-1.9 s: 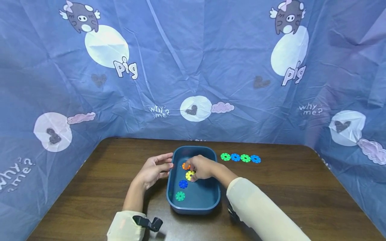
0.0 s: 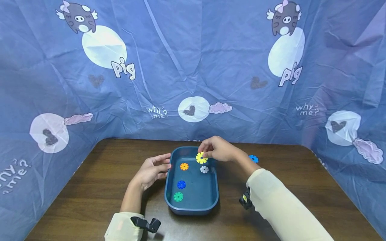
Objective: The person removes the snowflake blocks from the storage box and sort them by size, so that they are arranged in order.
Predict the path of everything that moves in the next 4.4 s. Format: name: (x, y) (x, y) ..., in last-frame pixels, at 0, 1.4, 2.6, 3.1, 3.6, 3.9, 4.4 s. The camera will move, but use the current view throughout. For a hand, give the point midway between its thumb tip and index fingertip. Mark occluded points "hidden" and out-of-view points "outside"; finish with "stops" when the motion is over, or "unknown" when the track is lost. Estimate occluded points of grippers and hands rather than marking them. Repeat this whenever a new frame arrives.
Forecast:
yellow snowflake block: (201, 158) (258, 152) (263, 160) stops
right hand: (199, 153) (256, 148) (262, 155) (247, 147) (213, 154) (201, 159) (187, 173)

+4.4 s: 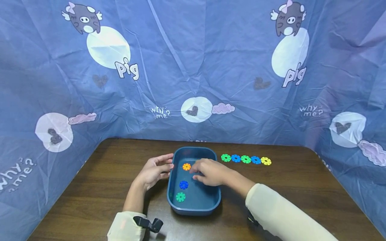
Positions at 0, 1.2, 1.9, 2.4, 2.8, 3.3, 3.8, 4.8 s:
dark blue snowflake block: (184, 185) (184, 184) (192, 171) (213, 159) (235, 152) (260, 152) (275, 159) (275, 161)
right hand: (190, 173) (181, 182) (190, 166) (210, 155) (231, 149) (256, 149) (271, 156) (273, 157)

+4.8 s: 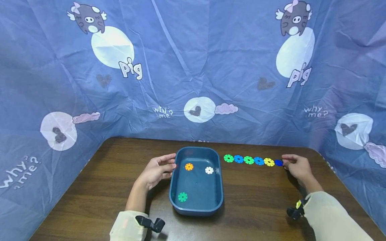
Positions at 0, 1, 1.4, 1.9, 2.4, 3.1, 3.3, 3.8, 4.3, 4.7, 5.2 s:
dark green snowflake block: (183, 197) (183, 197) (183, 197) (183, 197) (183, 197) (189, 191) (192, 182) (207, 165) (231, 155) (255, 152) (276, 156)
right hand: (277, 158) (211, 158) (195, 175) (184, 189) (181, 194) (187, 184) (191, 177) (204, 160) (228, 151) (251, 147) (272, 151)

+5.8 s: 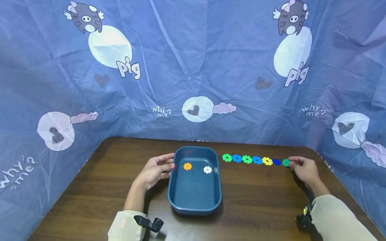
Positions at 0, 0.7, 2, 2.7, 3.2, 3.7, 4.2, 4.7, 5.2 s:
right hand: (283, 160) (282, 159) (233, 145) (194, 156) (187, 161) (185, 163) (185, 167) stops

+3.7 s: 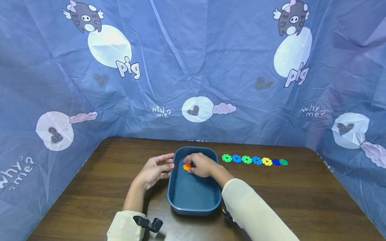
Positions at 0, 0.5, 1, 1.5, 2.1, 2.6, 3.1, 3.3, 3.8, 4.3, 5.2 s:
orange snowflake block: (188, 167) (188, 171) (188, 172) (188, 172) (192, 166) (215, 153) (249, 147) (261, 147) (282, 152) (290, 158) (292, 161)
right hand: (184, 164) (184, 168) (185, 170) (186, 169) (190, 161) (212, 149) (244, 144) (256, 143) (278, 149) (287, 156) (289, 159)

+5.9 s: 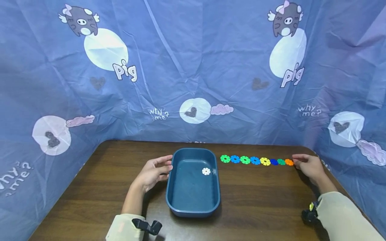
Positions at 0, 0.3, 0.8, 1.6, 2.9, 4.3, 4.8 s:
white snowflake block: (206, 171) (206, 171) (206, 171) (206, 171) hidden (195, 177) (192, 178)
right hand: (287, 157) (278, 151) (245, 147) (200, 160) (182, 176) (191, 177) (188, 173)

